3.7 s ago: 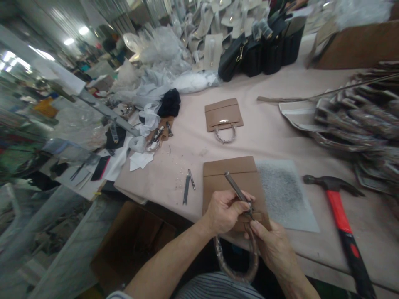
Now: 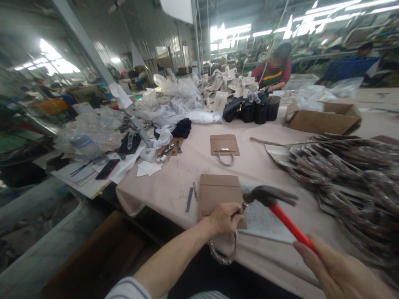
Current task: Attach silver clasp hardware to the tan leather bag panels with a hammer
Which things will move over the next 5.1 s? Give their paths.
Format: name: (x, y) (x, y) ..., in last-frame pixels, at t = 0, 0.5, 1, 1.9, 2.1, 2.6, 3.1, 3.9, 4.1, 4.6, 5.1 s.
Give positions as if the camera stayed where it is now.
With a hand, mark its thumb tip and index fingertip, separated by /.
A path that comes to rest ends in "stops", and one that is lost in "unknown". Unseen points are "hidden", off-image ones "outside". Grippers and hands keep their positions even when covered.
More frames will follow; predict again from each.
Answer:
red-handled claw hammer: hidden hidden (321, 227) (295, 205) stops
two-pronged metal punch: (240, 211) (238, 214) (242, 211) (178, 185) stops
flat steel chisel punch: (189, 199) (189, 199) (189, 199) (189, 199) (189, 199) (189, 199) (189, 199) (190, 194) (190, 195) (210, 193) (217, 201)
left hand: (242, 218)/(241, 219) (241, 219)/(242, 218) (242, 218)/(241, 218) (179, 187)/(180, 189) (201, 201)/(202, 202) (214, 216)/(217, 216) (215, 220)/(219, 224) (193, 202)/(188, 200) (191, 202)/(187, 200) (214, 194)/(210, 190) (220, 204)/(221, 203)

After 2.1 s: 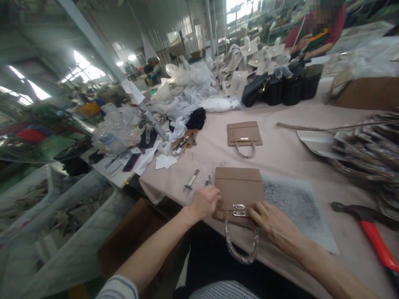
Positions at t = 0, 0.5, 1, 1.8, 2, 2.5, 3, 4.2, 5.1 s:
flat steel chisel punch: (206, 184) (206, 184) (206, 184) (205, 187) (205, 188) (225, 188) (233, 195) (236, 197) (237, 196)
left hand: (217, 195)/(218, 196) (230, 212)/(234, 212) (231, 216)/(236, 221) (208, 195)/(204, 193) (206, 195)/(202, 194) (230, 189)/(225, 184) (237, 200)/(238, 198) (240, 203)/(242, 203) (240, 201)/(241, 201)
right hand: (259, 217)/(250, 216) (270, 217)/(256, 213) (274, 225)/(263, 223) (266, 216)/(257, 210) (269, 218)/(258, 210) stops

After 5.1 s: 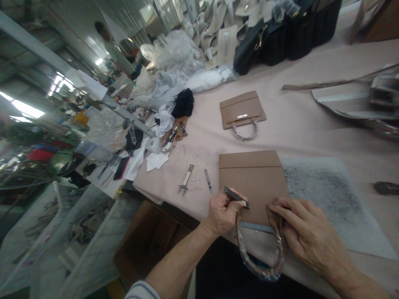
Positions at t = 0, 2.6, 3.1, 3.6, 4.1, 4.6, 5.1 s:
red-handled claw hammer: (389, 189) hidden hidden outside outside stops
flat steel chisel punch: (236, 197) (245, 199) (246, 199) (245, 202) (241, 199) (243, 195) (242, 196)
left hand: (242, 200)/(244, 199) (251, 207)/(250, 204) (250, 207)/(250, 205) (253, 210)/(253, 203) (248, 206)/(251, 205) (250, 198)/(250, 197) (250, 199)/(250, 197)

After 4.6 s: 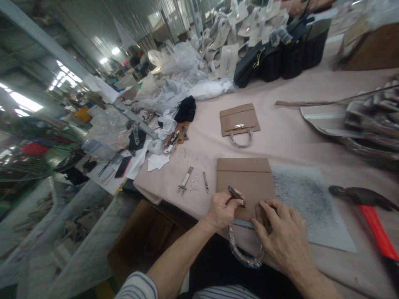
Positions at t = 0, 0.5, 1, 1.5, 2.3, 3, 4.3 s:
tan leather bag panel with handle: (245, 189) (246, 189) (246, 190) (249, 203) (248, 207) (250, 203) (251, 211)
flat steel chisel punch: (236, 196) (235, 196) (235, 196) (230, 201) (230, 204) (232, 208) (234, 208)
left hand: (242, 199)/(242, 198) (242, 199)/(242, 198) (242, 198)/(241, 197) (235, 200)/(234, 200) (237, 202)/(236, 203) (239, 206)/(238, 207) (244, 204)/(240, 210)
right hand: (257, 216)/(260, 203) (258, 220)/(263, 206) (261, 228)/(269, 211) (291, 245)/(281, 244) (251, 244)/(255, 219) (259, 241)/(261, 216) (258, 247)/(259, 224)

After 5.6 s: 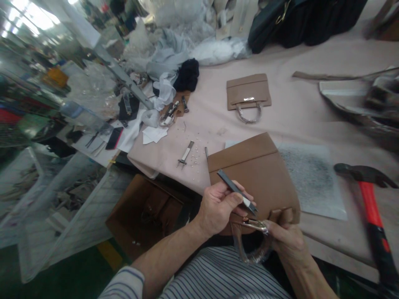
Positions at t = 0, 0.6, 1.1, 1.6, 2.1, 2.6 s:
tan leather bag panel with handle: (253, 182) (253, 181) (253, 168) (244, 168) stops
flat steel chisel punch: (237, 192) (239, 192) (242, 172) (240, 175) stops
left hand: (246, 192)/(243, 191) (251, 193)/(246, 193) (245, 175)/(247, 172) (244, 179)/(245, 178) (246, 180)/(247, 179) (247, 181)/(247, 180)
right hand: (261, 217)/(260, 191) (260, 215)/(261, 188) (252, 191)/(256, 176) (264, 204)/(270, 199) (248, 199)/(245, 198) (248, 202)/(244, 200)

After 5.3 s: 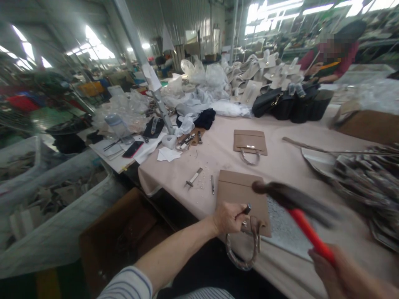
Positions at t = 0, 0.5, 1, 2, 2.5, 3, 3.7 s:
flat steel chisel punch: (246, 210) (244, 208) (243, 211) (223, 196) (220, 196) (233, 202) (238, 208)
left hand: (246, 216)/(246, 216) (245, 215)/(245, 217) (250, 216)/(247, 214) (226, 195)/(227, 196) (226, 197)/(225, 198) (238, 205)/(238, 204) (242, 212)/(243, 213)

